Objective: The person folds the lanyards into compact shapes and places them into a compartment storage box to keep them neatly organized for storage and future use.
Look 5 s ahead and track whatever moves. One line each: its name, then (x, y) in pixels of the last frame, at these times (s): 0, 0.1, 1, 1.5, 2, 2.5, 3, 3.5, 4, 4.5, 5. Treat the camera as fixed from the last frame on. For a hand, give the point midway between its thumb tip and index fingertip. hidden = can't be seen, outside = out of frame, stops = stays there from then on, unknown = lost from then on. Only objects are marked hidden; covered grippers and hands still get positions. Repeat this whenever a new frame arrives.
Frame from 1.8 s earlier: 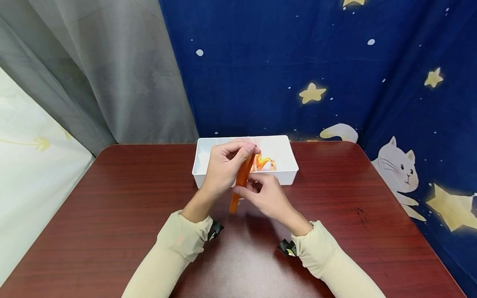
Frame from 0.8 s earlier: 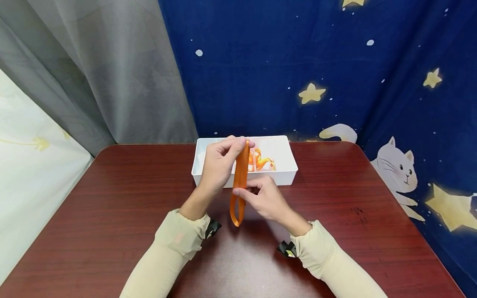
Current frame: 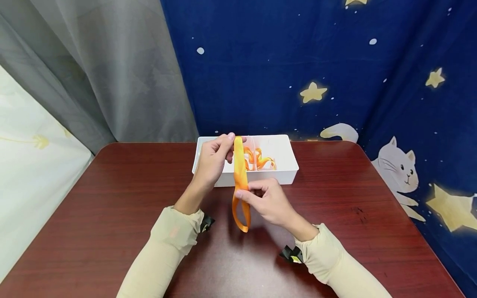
orange lanyard: (241, 183) (241, 183) (255, 178) (260, 167) (262, 163) (263, 163) (262, 163) stops
left hand: (234, 140) (235, 141) (240, 156) (246, 167) (249, 176) (257, 183) stops
right hand: (233, 198) (234, 198) (249, 187) (256, 167) (262, 157) (264, 153) (261, 152) (258, 153) (259, 151) (262, 149) (274, 150)

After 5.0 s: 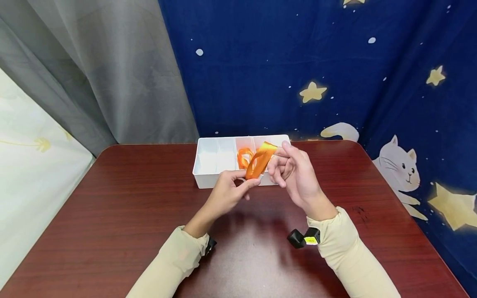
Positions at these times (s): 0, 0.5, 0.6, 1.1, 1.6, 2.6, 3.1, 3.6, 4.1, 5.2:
orange lanyard: (259, 161) (255, 157) (255, 157) (254, 157) (249, 160) (250, 168) (248, 171) (245, 168) (240, 179) (241, 173)
left hand: (255, 184) (249, 179) (248, 179) (246, 176) (244, 174) (240, 175) (240, 172) (244, 178) (239, 183) (241, 177)
right hand: (273, 150) (269, 141) (268, 142) (262, 148) (249, 163) (241, 185) (243, 189) (241, 188) (236, 195) (244, 172)

